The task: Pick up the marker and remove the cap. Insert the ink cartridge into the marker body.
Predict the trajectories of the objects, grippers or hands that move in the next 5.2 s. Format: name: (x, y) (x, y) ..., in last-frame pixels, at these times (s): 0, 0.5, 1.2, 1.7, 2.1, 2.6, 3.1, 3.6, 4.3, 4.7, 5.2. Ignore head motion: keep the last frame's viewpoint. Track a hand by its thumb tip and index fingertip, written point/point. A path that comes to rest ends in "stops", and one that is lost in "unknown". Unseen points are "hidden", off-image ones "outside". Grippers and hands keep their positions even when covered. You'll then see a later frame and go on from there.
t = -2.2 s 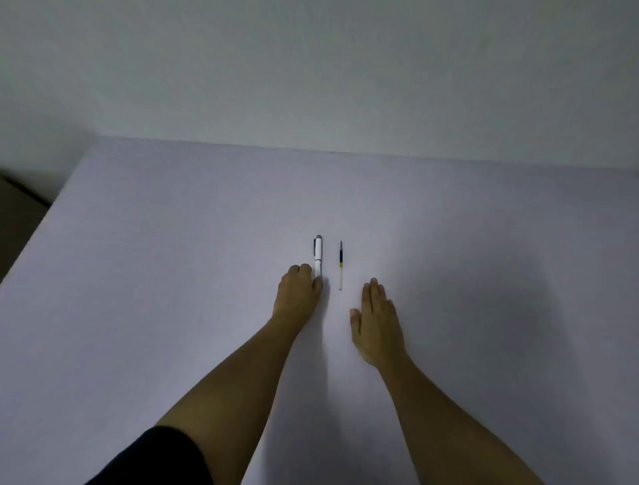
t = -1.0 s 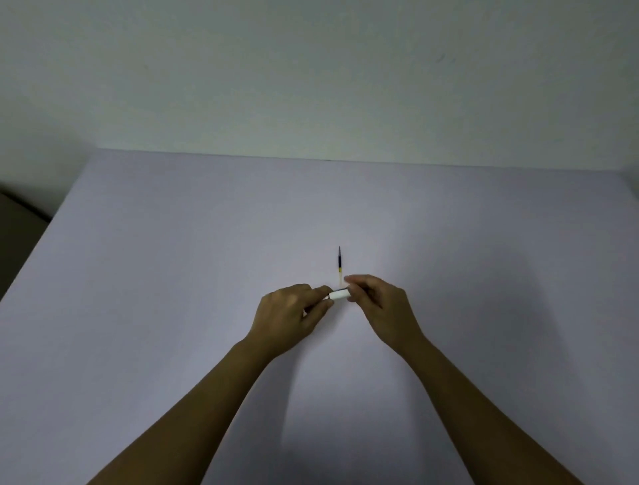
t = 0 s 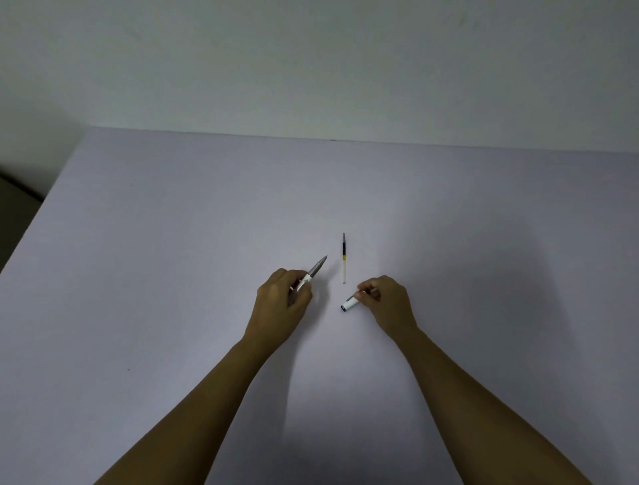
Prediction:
white pen barrel: (302, 285) (307, 290) (340, 303) (339, 314) (333, 323) (326, 330) (335, 328) (335, 320) (331, 317) (329, 315) (336, 324)
gray metal pen tip section: (318, 266) (329, 274) (369, 307) (386, 324) (383, 335) (363, 345) (367, 342) (385, 336) (380, 328) (381, 325) (381, 321)
left hand: (303, 283)/(309, 279) (313, 292)/(320, 283) (333, 300)/(328, 309) (332, 320)/(330, 308) (324, 332)/(324, 315) (320, 340)/(318, 322) (323, 335)/(325, 321) (326, 325)/(329, 314) (322, 324)/(326, 312) (320, 323)/(325, 311) (343, 336)/(337, 326)
right hand: (358, 294)/(360, 290) (379, 263)/(370, 264) (368, 305)/(367, 301) (366, 322)/(363, 307) (361, 329)/(358, 315) (364, 323)/(359, 315) (366, 324)/(360, 318) (362, 331)/(364, 305) (366, 323)/(364, 304) (366, 318)/(366, 300) (371, 306)/(364, 281)

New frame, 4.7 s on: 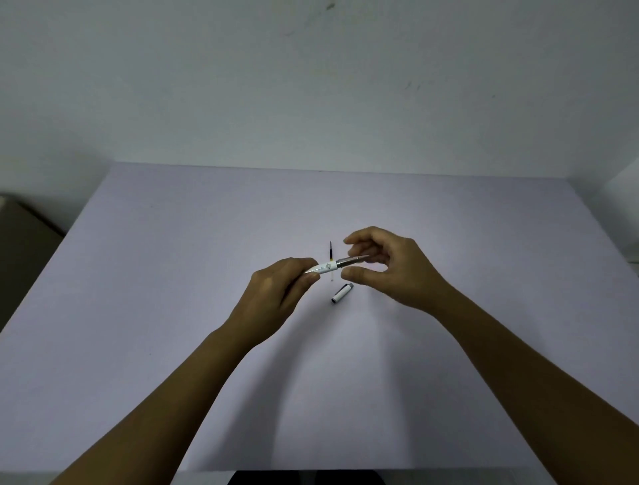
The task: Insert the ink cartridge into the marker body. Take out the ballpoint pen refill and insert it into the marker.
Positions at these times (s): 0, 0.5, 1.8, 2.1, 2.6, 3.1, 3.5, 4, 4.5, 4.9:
white pen barrel: (319, 269) (325, 278) (313, 265) (316, 262) (326, 258) (306, 249) (300, 250) (300, 254) (298, 258) (306, 258)
gray metal pen tip section: (351, 260) (350, 252) (346, 301) (345, 295) stops
white refill with black tip: hidden hidden (322, 245) (324, 243) (334, 240) (345, 261) (341, 265) hidden hidden hidden
clear refill with black and yellow ink: (330, 257) (330, 257) (330, 257) (330, 257) (330, 257) (330, 257) (330, 257) (322, 256) (328, 231) (325, 236)
left hand: (314, 273)/(317, 268) (329, 285)/(325, 280) (316, 271)/(311, 267) (318, 267)/(313, 266) (328, 264)/(321, 264) (309, 255)/(303, 255) (304, 257)/(298, 256) (304, 260)/(297, 259) (299, 262)/(298, 257) (308, 261)/(308, 255)
right hand: (343, 266)/(344, 255) (346, 258)/(341, 240) (350, 300)/(359, 303) (363, 285)/(364, 287) (335, 231)/(334, 218) (341, 245)/(348, 243) (341, 249)/(345, 247) (324, 257)/(327, 250) (333, 227)/(332, 221) (330, 230)/(327, 227)

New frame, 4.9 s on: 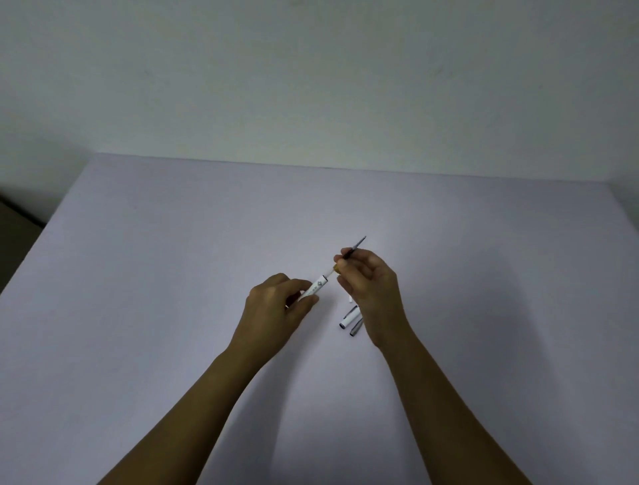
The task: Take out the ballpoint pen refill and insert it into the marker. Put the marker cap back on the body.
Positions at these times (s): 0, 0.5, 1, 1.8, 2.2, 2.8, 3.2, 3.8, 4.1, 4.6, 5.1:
white pen barrel: (313, 289) (314, 279) (313, 291) (316, 317) (313, 318) (313, 318) (311, 317) (316, 313) (320, 312) (330, 299) (334, 297)
gray metal pen tip section: (356, 327) (356, 327) (359, 327) (374, 299) (366, 294) (366, 294) (370, 292) (365, 296) stops
clear refill with black and yellow ink: (336, 267) (330, 262) (327, 274) (335, 305) (333, 307) (333, 307) (332, 308) (340, 306) (343, 308) hidden hidden
left hand: (315, 294)/(314, 285) (315, 285)/(316, 277) (312, 297)/(313, 290) (316, 321)/(319, 311) (313, 321)/(316, 313) (312, 321)/(316, 313) (310, 322)/(314, 314) (315, 318)/(320, 308) (316, 316)/(325, 306) (326, 303)/(335, 295) (328, 299)/(335, 292)
right hand: (342, 257)/(339, 254) (379, 279)/(376, 273) (357, 327)/(368, 317) (382, 296)/(384, 290) (375, 290)/(376, 283) (374, 288)/(375, 279) (379, 285)/(381, 277) (374, 289)/(375, 282) (371, 295)/(371, 287) (369, 297)/(366, 290) (368, 283)/(364, 291)

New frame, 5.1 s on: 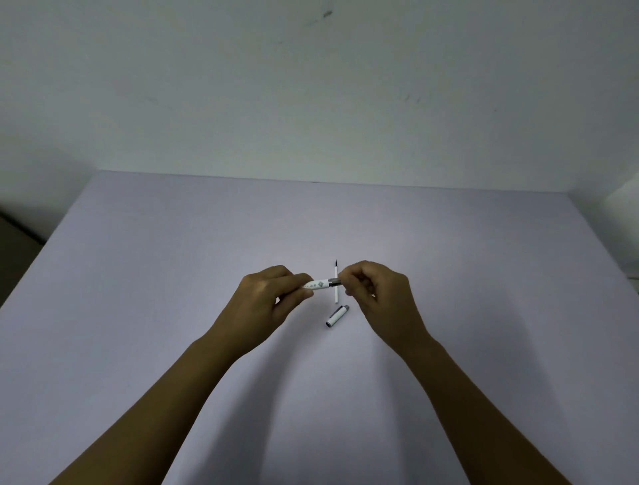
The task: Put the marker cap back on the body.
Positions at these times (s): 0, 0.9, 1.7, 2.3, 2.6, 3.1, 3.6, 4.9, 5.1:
white pen barrel: (313, 286) (311, 281) (320, 283) (323, 289) (322, 291) (325, 291) (322, 283) (286, 287) (290, 285)
white pen cap with clip: (337, 316) (337, 316) (337, 316) (337, 316) (337, 316) (337, 316) (337, 316) (355, 264) (350, 264)
gray metal pen tip section: (336, 282) (342, 274) (345, 279) (354, 284) (355, 285) (350, 288) (343, 281) (313, 278) (316, 275)
left hand: (308, 287)/(314, 282) (307, 284)/(313, 279) (315, 287)/(320, 281) (319, 293)/(324, 287) (317, 293)/(323, 289) (319, 295)/(325, 288) (316, 287)/(318, 282) (285, 291)/(288, 290) (288, 290)/(291, 288)
right hand: (343, 274)/(340, 281) (337, 272)/(336, 269) (348, 267)/(350, 282) (346, 282)/(346, 285) (347, 283)/(346, 286) (352, 276)/(358, 297) (346, 272)/(347, 288) (363, 258)/(372, 257) (357, 257)/(366, 256)

